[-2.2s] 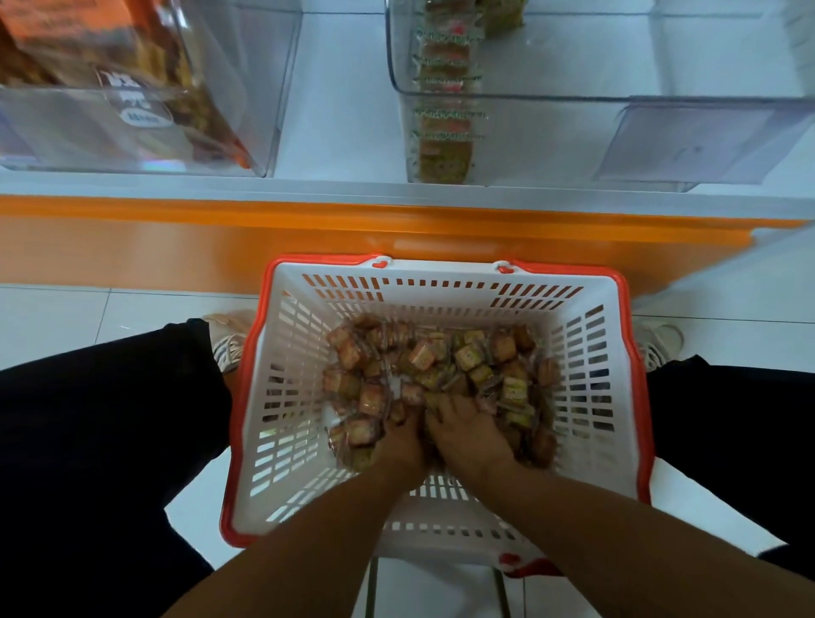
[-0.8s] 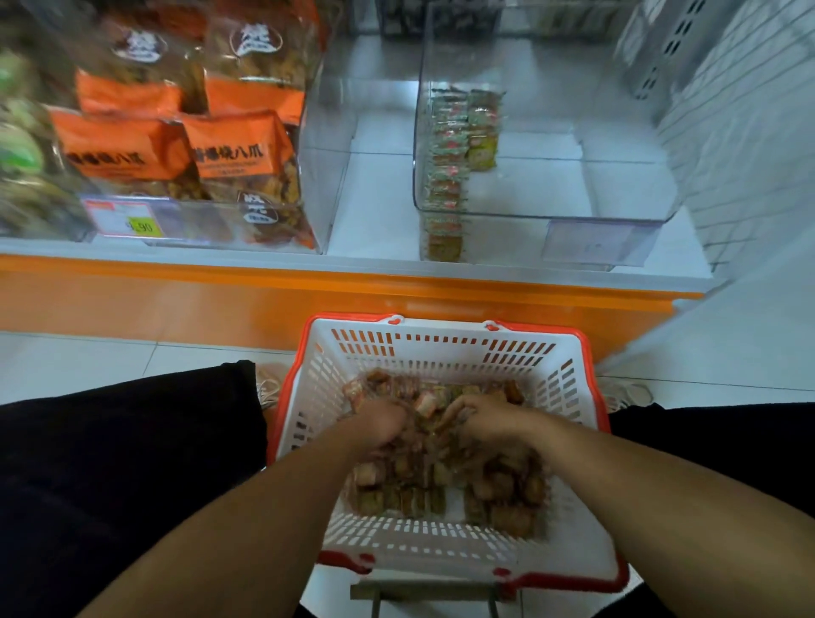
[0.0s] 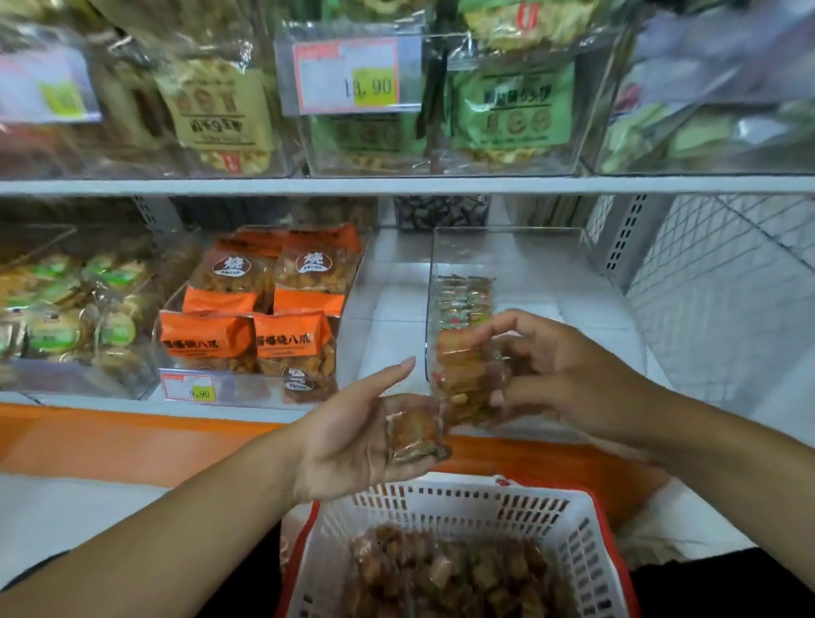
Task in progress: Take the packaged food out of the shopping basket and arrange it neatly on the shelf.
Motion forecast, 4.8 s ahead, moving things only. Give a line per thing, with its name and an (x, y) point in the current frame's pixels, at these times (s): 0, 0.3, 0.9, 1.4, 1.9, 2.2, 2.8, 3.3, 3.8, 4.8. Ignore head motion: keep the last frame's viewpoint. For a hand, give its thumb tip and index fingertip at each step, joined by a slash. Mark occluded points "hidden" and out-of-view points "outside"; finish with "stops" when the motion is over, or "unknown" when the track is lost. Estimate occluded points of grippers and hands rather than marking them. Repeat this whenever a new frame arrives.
bunch of small wrapped cakes: (452, 389) (457, 332) (466, 332) (440, 330) (465, 347) (467, 345) (465, 328) (460, 321) (463, 309) (458, 322)
left hand: (423, 368)/(449, 411) (444, 310)/(475, 324) (455, 339)/(471, 328) (453, 339)/(433, 304) (472, 380)/(476, 322) (486, 389)/(475, 321) (409, 300)/(423, 289) (448, 309)/(446, 305) (447, 316)/(432, 280) (435, 309)/(422, 284)
right hand: (490, 402)/(465, 349) (480, 349)/(467, 299) (497, 309)/(535, 313) (481, 339)/(476, 309) (488, 313)/(459, 336) (483, 343)/(455, 341) (475, 338)/(451, 317) (478, 333)/(449, 306) (489, 314)/(454, 306) (487, 331)/(461, 319)

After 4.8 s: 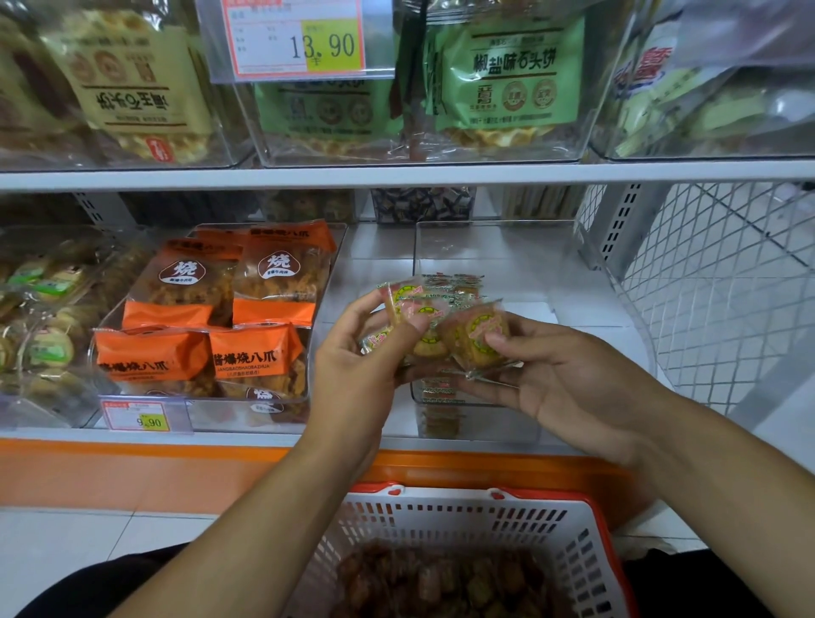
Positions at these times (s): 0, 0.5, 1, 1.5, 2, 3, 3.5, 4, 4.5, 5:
bunch of small wrapped cakes: (448, 331) (450, 341) (483, 341) (500, 366) (497, 344) (470, 344) (470, 339) stops
small wrapped cake: (379, 342) (393, 346) (408, 352) (420, 363) (423, 368) (437, 369) (440, 351) (478, 361) (472, 366) (471, 369)
left hand: (421, 318)/(405, 288) (428, 325)/(430, 315) (432, 338)/(434, 306) (442, 353)/(445, 331) (451, 360)/(451, 337) (421, 382)/(441, 332) (447, 370)/(441, 303) (478, 452)/(492, 381) (484, 449)/(492, 383) (467, 453)/(472, 438)
right hand: (483, 343)/(451, 327) (480, 346)/(441, 337) (481, 354)/(464, 331) (507, 406)/(494, 350) (486, 366)/(502, 327) (465, 362)/(483, 304) (447, 367)/(436, 338) (493, 368)/(478, 350) (475, 372)/(487, 346) (487, 346)/(492, 340)

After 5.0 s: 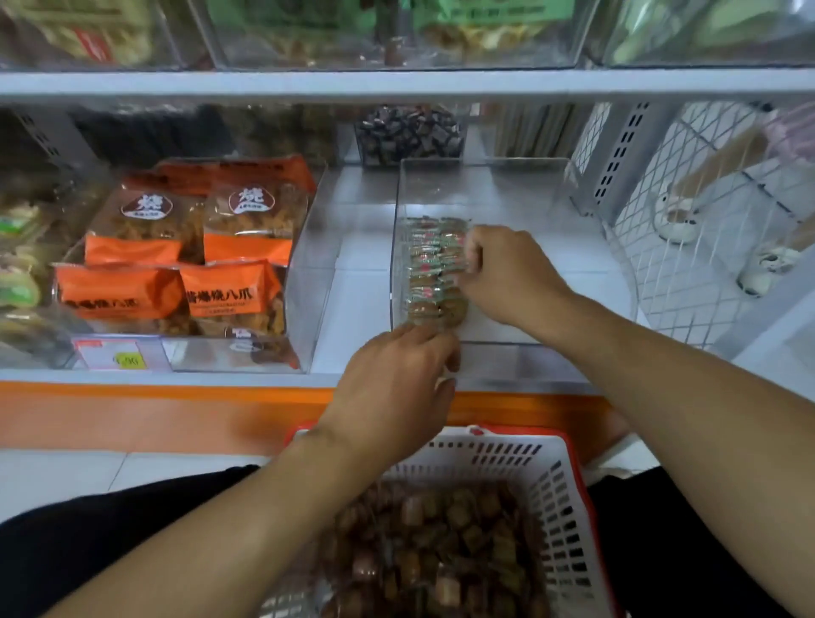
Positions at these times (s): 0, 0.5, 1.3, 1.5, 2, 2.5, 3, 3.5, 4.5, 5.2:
bunch of small wrapped cakes: hidden hidden hidden (449, 549) (424, 492) (420, 311) (427, 251) (419, 261) (439, 275) (447, 260)
left hand: (447, 382)/(452, 367) (384, 569)/(385, 541) (463, 604)/(447, 517) (455, 565)/(446, 516) (421, 523)/(439, 502) (400, 267)/(437, 269) (410, 213)/(445, 222) (397, 229)/(430, 245) (418, 276)/(443, 275) (424, 288)/(436, 245)
right hand: (471, 280)/(476, 273) (447, 545)/(434, 535) (462, 578)/(459, 515) (446, 554)/(447, 527) (422, 502)/(424, 485) (430, 290)/(421, 252) (443, 209)/(428, 211) (456, 218)/(441, 224) (468, 220)/(433, 247) (492, 215)/(449, 210)

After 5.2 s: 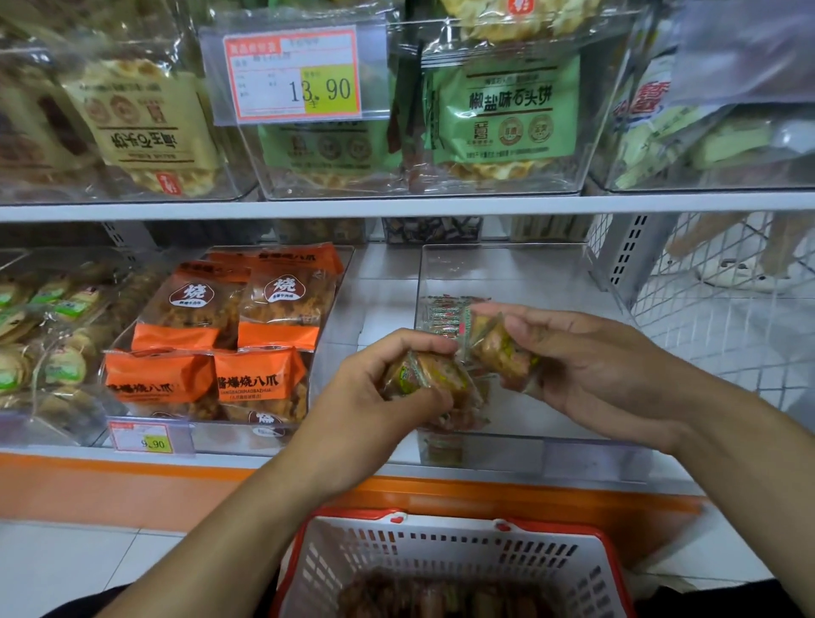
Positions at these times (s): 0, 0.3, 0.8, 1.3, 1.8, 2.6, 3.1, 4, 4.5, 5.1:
bunch of small wrapped cakes: (465, 366) (455, 376) (452, 360) (460, 370) (525, 373) (490, 402) (481, 403) (479, 394) hidden hidden
pair of small wrapped cakes: hidden hidden hidden hidden (403, 370) (394, 365) (402, 374) (389, 374) (413, 368) (429, 371)
left hand: (442, 395)/(454, 352) (443, 402)/(442, 325) (459, 395)/(435, 315) (448, 384)/(450, 330) (453, 381)/(436, 344) (439, 370)/(423, 347) (443, 376)/(430, 356) (419, 360)/(411, 353) (433, 375)/(427, 336) (397, 371)/(415, 330)
right hand: (507, 324)/(466, 315) (479, 360)/(447, 355) (481, 339)/(451, 358) (481, 349)/(448, 366) (520, 390)/(501, 363) (487, 432)/(491, 386) (459, 425)/(496, 330) (488, 423)/(495, 325) (441, 377)/(433, 363) (447, 397)/(435, 362)

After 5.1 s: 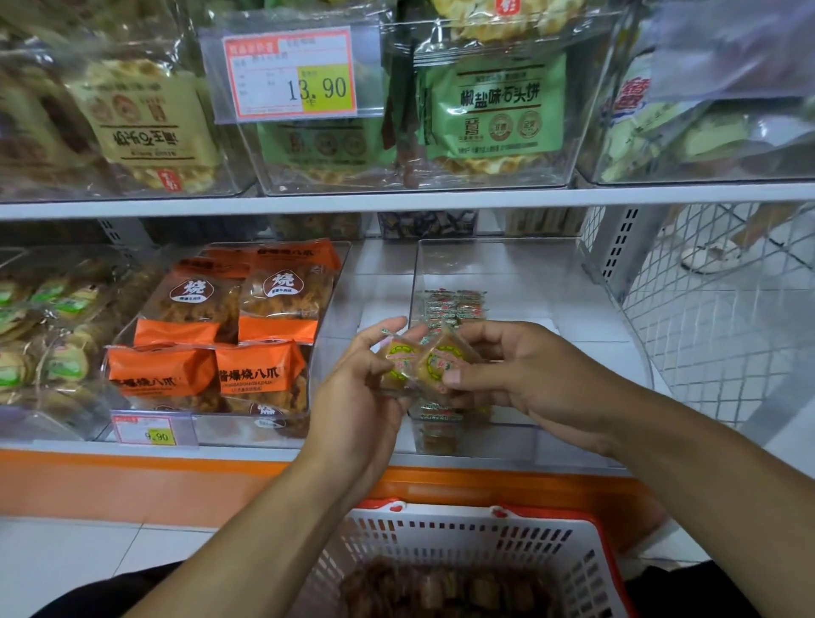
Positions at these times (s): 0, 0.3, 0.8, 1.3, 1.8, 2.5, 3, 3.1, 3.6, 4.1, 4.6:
pair of small wrapped cakes: (427, 363) (445, 395) (456, 380) (508, 394) (483, 424) (475, 439) stops
bunch of small wrapped cakes: hidden hidden hidden hidden hidden hidden hidden hidden hidden outside (422, 561)
left hand: (396, 361)/(412, 322) (454, 436)/(445, 343) (458, 410)/(459, 386) (456, 436)/(464, 390) (445, 438)/(457, 412) (463, 467)/(454, 463) outside outside outside outside (418, 554)/(459, 549)
right hand: (444, 385)/(432, 352) (450, 425)/(423, 351) (471, 421)/(459, 372) (514, 414)/(503, 375) (510, 421)/(498, 408) (485, 354)/(489, 355) outside/(490, 594) outside/(481, 604) outside outside (424, 577)/(419, 526)

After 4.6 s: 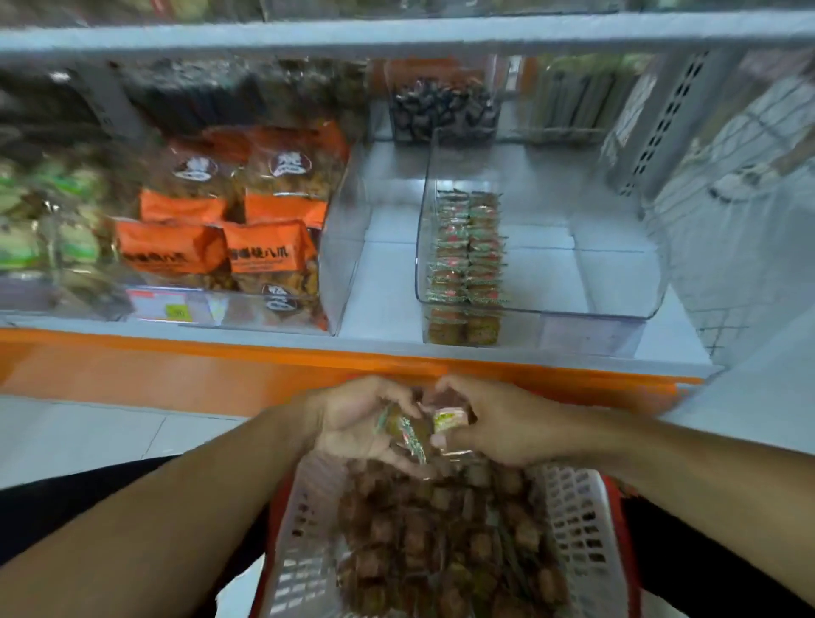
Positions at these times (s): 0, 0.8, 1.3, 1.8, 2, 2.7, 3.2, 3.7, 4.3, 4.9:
bunch of small wrapped cakes: (425, 428) (441, 236) (426, 253) (442, 240) (444, 239) (446, 266) (438, 267) (440, 295) (446, 269) (423, 239)
left hand: (422, 422)/(459, 420) (422, 223)/(447, 223) (419, 223)/(442, 233) (424, 237)/(441, 231) (420, 232)/(437, 224) (432, 253)/(454, 248) (401, 261)/(431, 217) (424, 222)/(469, 252) (380, 250)/(415, 216) (375, 183)/(407, 154)
right hand: (426, 440)/(424, 402) (489, 191)/(472, 188) (442, 284)/(449, 243) (484, 245)/(458, 220) (481, 248)/(470, 205) (471, 262)/(461, 209) (482, 269)/(446, 240) (473, 311)/(436, 264) (467, 281)/(438, 257) (439, 223)/(386, 227)

